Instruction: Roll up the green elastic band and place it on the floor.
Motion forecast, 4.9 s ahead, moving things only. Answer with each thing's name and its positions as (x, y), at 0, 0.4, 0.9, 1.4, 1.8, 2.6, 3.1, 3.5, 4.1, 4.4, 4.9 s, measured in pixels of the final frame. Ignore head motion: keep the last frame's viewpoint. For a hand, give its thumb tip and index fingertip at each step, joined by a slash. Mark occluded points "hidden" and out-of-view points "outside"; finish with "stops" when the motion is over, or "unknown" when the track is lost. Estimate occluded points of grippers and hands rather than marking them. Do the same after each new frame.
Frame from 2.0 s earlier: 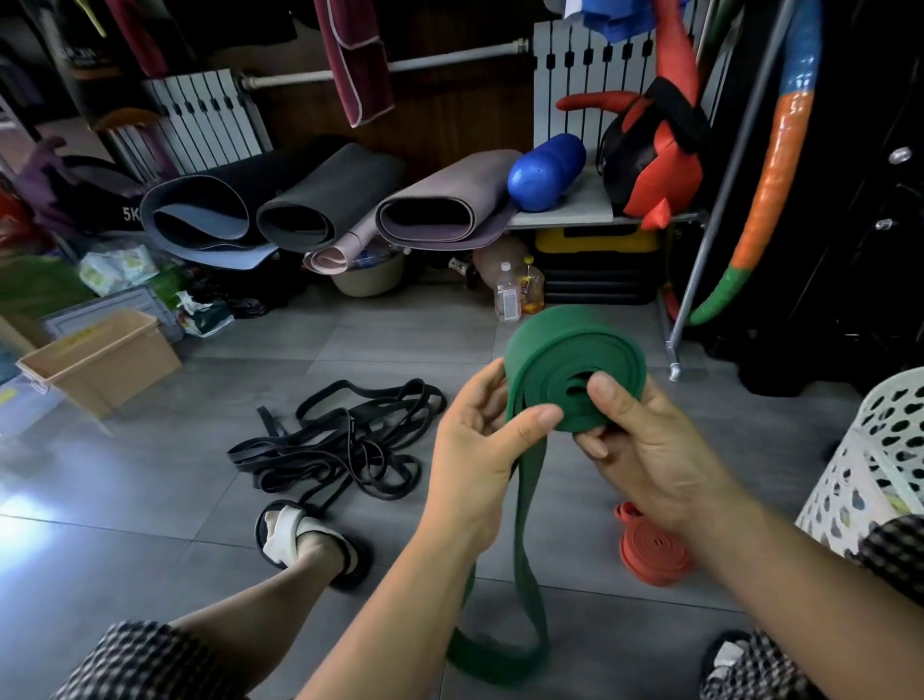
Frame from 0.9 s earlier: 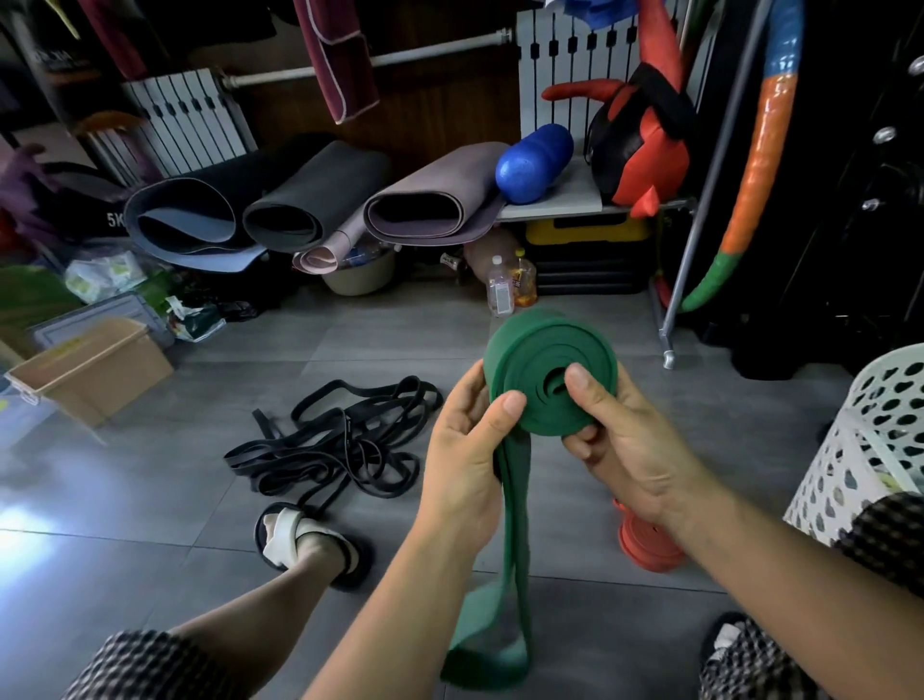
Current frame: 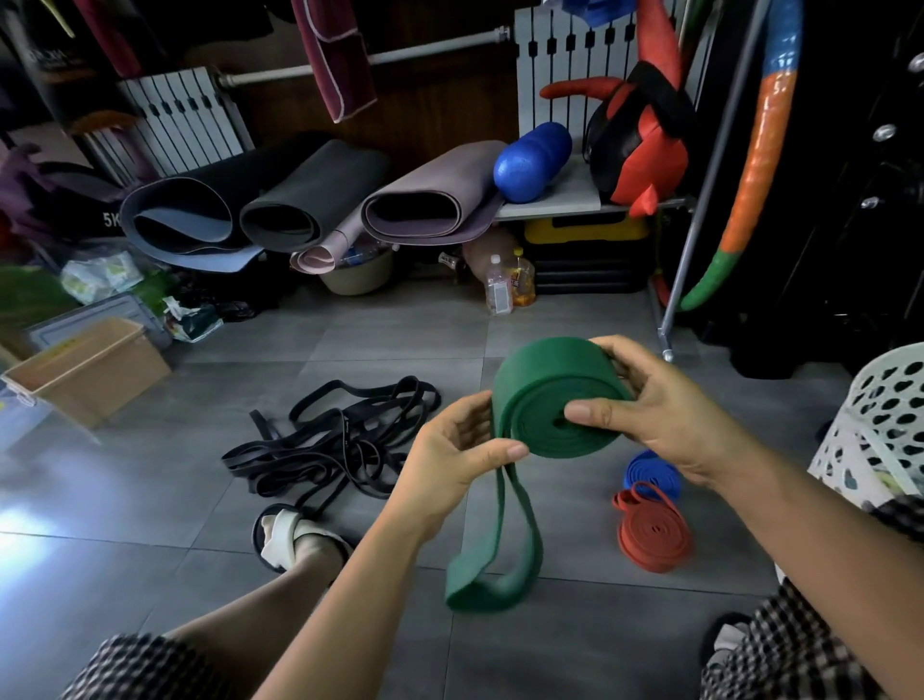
green elastic band: (560, 398) (542, 395) (519, 414) (527, 445) (538, 395) (538, 435) (530, 417) (546, 489) (540, 415) (538, 440) (569, 569)
left hand: (527, 451)/(512, 391) (541, 433)/(495, 378) (508, 422)/(496, 379) (513, 479)/(495, 418) (510, 407)/(491, 380) (501, 439)/(503, 404) (514, 415)/(506, 405) (536, 490)/(518, 449) (483, 428)/(514, 418) (540, 429)/(491, 454) (567, 566)/(529, 526)
right hand: (568, 419)/(559, 363) (558, 389)/(547, 380) (540, 426)/(534, 390) (541, 471)/(520, 407) (536, 402)/(538, 391) (548, 451)/(537, 394) (544, 420)/(536, 405) (537, 504)/(530, 444) (555, 395)/(541, 385) (554, 426)/(539, 423) (556, 536)/(545, 480)

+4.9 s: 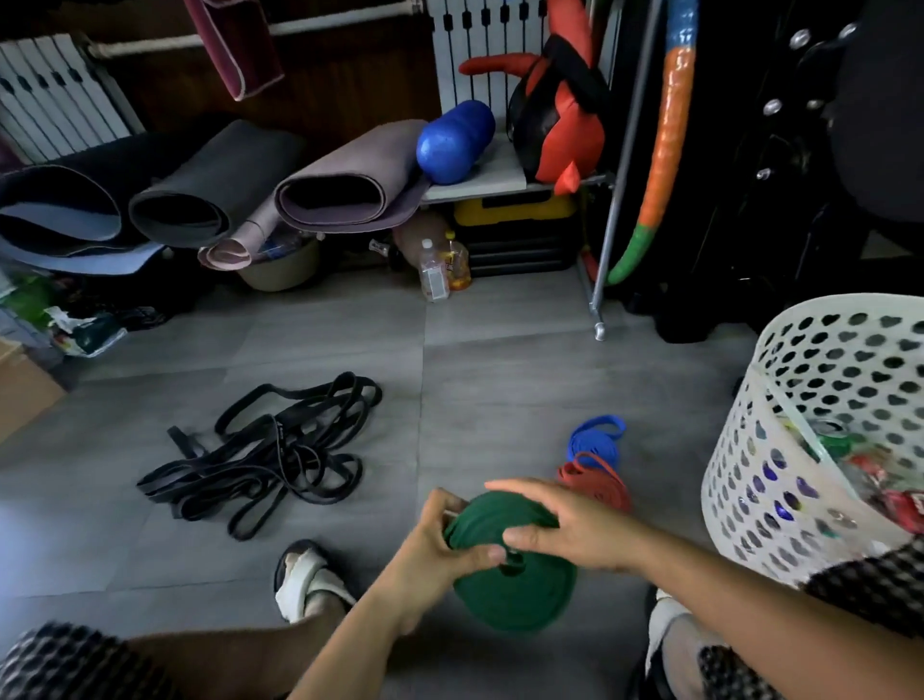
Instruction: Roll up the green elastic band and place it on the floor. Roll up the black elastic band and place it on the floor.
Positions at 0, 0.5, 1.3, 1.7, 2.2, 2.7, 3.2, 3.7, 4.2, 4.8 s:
green elastic band: (511, 561) (551, 506) (575, 550) (571, 544) (559, 529) stops
black elastic band: hidden hidden hidden hidden hidden (316, 479) (313, 464) (346, 334) (403, 365) (404, 368)
left hand: (510, 556)/(471, 520) (577, 531)/(518, 491) (562, 579)/(554, 517) (551, 561)/(534, 494) (441, 518)/(424, 487) (353, 496)/(341, 477) (354, 465)/(360, 465) (334, 360)/(329, 345) (417, 333)/(434, 351) (414, 355)/(404, 372)
right hand: (498, 527)/(483, 471) (551, 487)/(544, 469) (592, 548)/(597, 549) (583, 549)/(609, 557) (495, 496)/(505, 496) (442, 497)/(443, 486) (440, 485)/(423, 473) (396, 369)/(396, 365) (397, 375)/(396, 361) (420, 415)/(416, 382)

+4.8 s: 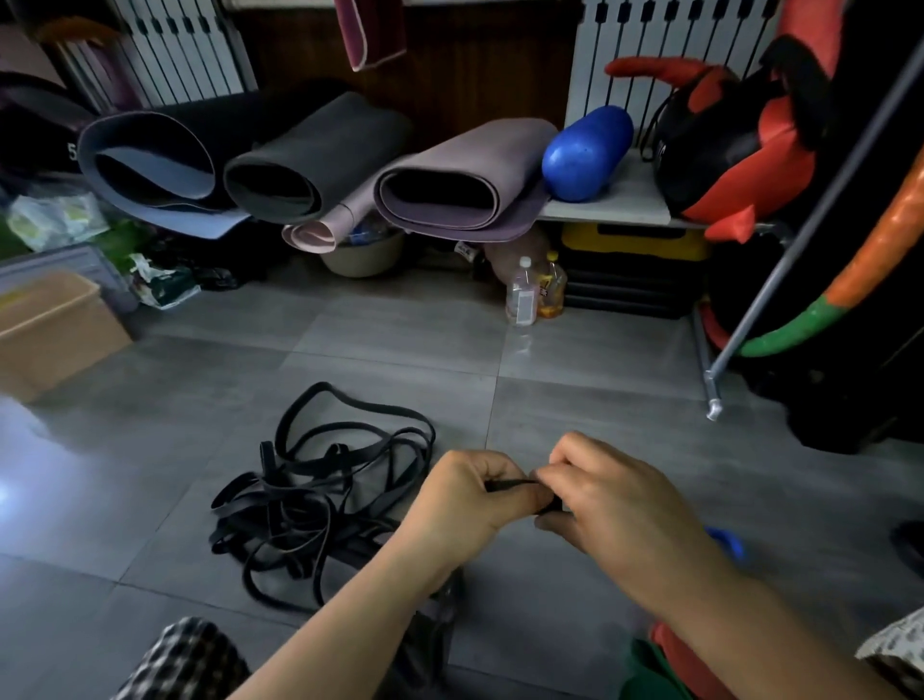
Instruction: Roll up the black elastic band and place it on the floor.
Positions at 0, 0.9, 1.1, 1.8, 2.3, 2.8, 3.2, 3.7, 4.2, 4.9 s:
black elastic band: (531, 494) (528, 504) (545, 518) (545, 487) (570, 479) (543, 472) (562, 491) (583, 433) (558, 461) (573, 438)
left hand: (556, 485)/(532, 501) (539, 492)/(508, 512) (553, 507)/(527, 524) (558, 486)/(576, 496) (564, 495)/(555, 509) (563, 486)/(556, 477) (563, 506)/(554, 507) (572, 465)/(574, 425) (552, 469)/(572, 450) (571, 466)/(559, 419)
right hand: (540, 567)/(549, 523) (510, 541)/(491, 463) (524, 553)/(526, 522) (531, 533)/(513, 459) (563, 518)/(550, 471) (541, 517)/(521, 432) (536, 528)/(528, 497) (614, 463)/(570, 417) (557, 480)/(549, 412) (587, 458)/(575, 438)

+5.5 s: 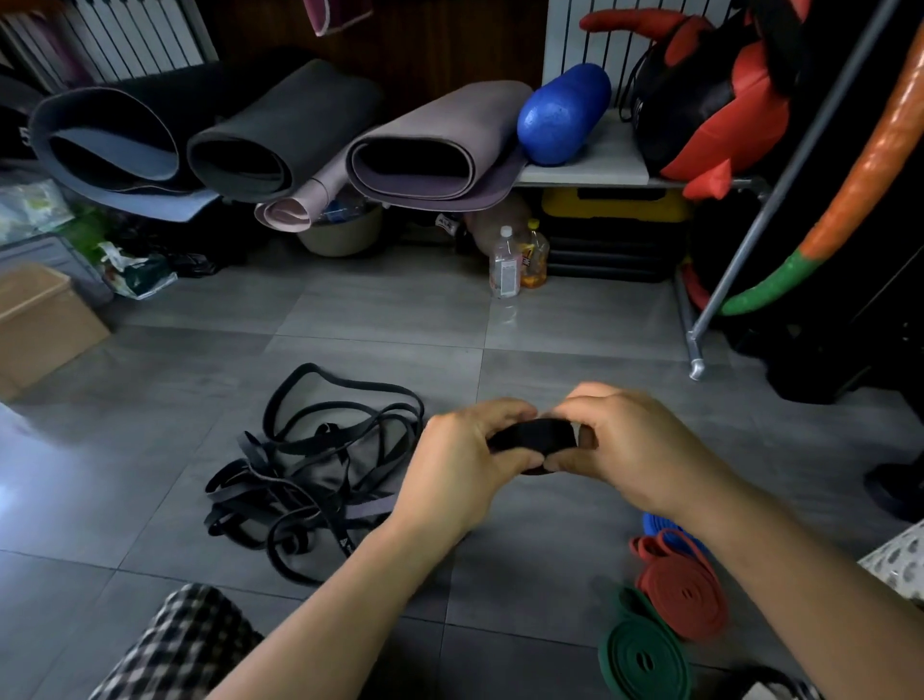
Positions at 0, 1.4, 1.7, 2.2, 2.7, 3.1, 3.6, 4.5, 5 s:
black elastic band: (536, 442) (564, 408) (598, 333) (550, 386) (603, 366) (594, 347) (559, 420) (575, 353) (556, 426)
left hand: (536, 448)/(543, 408) (533, 429)/(539, 384) (569, 373)/(571, 339) (532, 382)/(541, 356) (542, 414)/(550, 385) (574, 381)/(561, 336) (540, 428)/(537, 364) (540, 375)/(531, 340) (542, 428)/(554, 387)
right hand: (533, 455)/(526, 424) (557, 417)/(550, 388) (636, 340)/(603, 329) (530, 413)/(539, 374) (605, 382)/(595, 357) (602, 368)/(586, 353) (548, 444)/(553, 412) (581, 368)/(565, 353) (547, 443)/(555, 419)

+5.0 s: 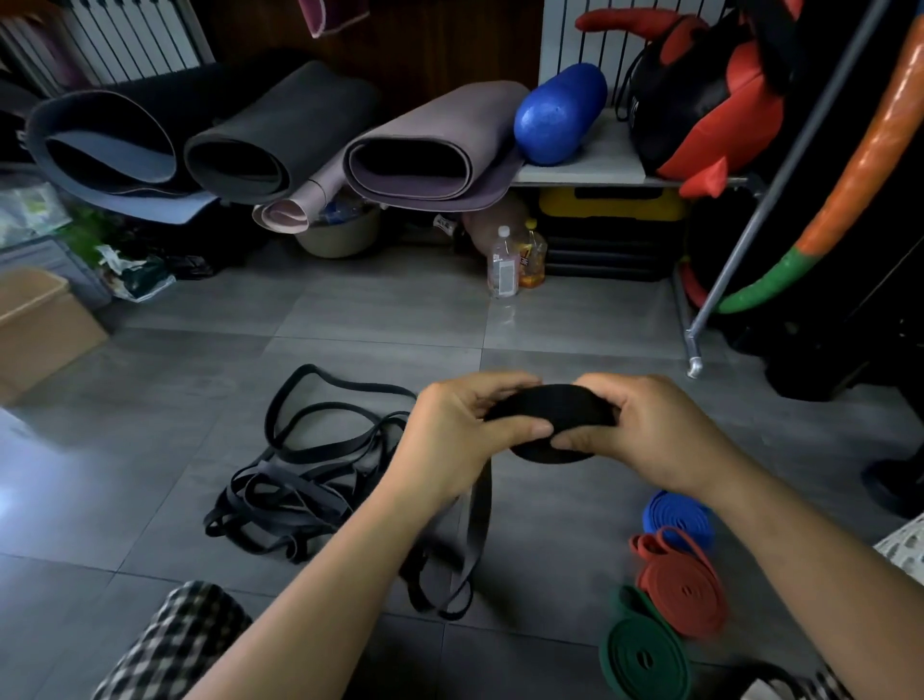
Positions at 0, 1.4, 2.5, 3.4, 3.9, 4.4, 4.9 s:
black elastic band: (554, 423) (574, 391) (559, 448) (653, 460) (629, 525) (656, 517) (663, 561)
tangled black elastic bands: (306, 471) (306, 471) (306, 471) (352, 513) (333, 460) (266, 433) (314, 493)
left hand: (540, 425)/(552, 384) (532, 417)/(542, 381) (538, 463)/(536, 403) (470, 487)/(452, 492) outside outside (597, 552)/(597, 483)
right hand: (546, 440)/(553, 417) (580, 409)/(571, 376) (539, 454)/(549, 429) (630, 449)/(653, 447) (598, 509)/(639, 515) (630, 500)/(668, 498) (634, 561)/(664, 543)

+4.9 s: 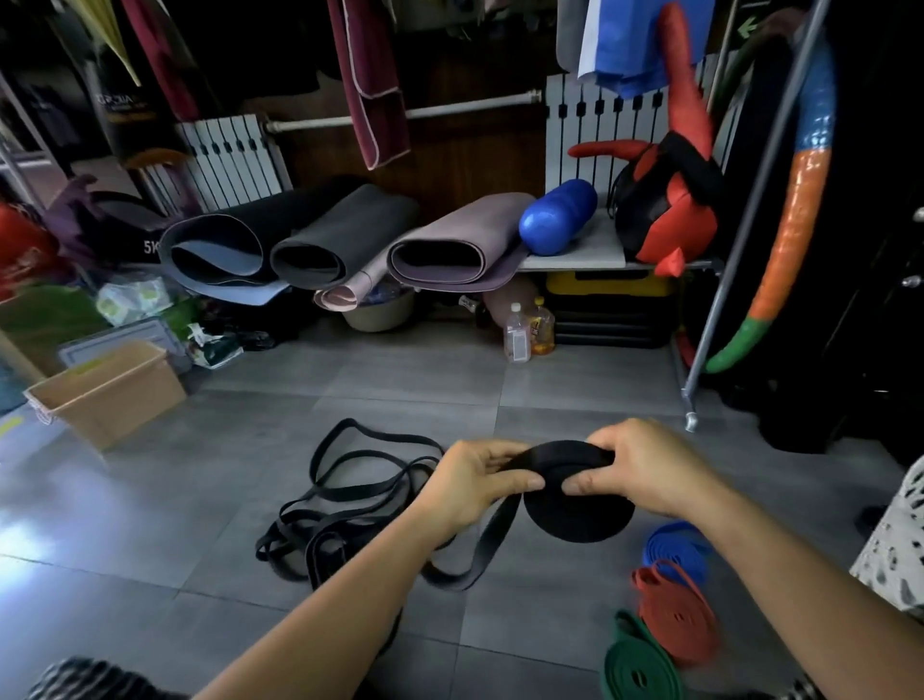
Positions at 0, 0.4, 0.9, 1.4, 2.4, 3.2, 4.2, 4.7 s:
black elastic band: (576, 491) (565, 455) (552, 430) (449, 365) (526, 486) (526, 401) (533, 515) outside
left hand: (537, 486)/(541, 450) (516, 454)/(536, 446) (518, 439)/(534, 437) (429, 381)/(446, 377) (503, 465)/(513, 458) (488, 424)/(507, 425) (493, 472)/(489, 481) (535, 674)/(531, 653)
right hand: (555, 486)/(575, 477) (554, 442)/(558, 429) (556, 415)/(558, 417) (516, 494)/(521, 490) (518, 469)/(521, 465) (546, 394)/(544, 407) (539, 506)/(548, 521) outside

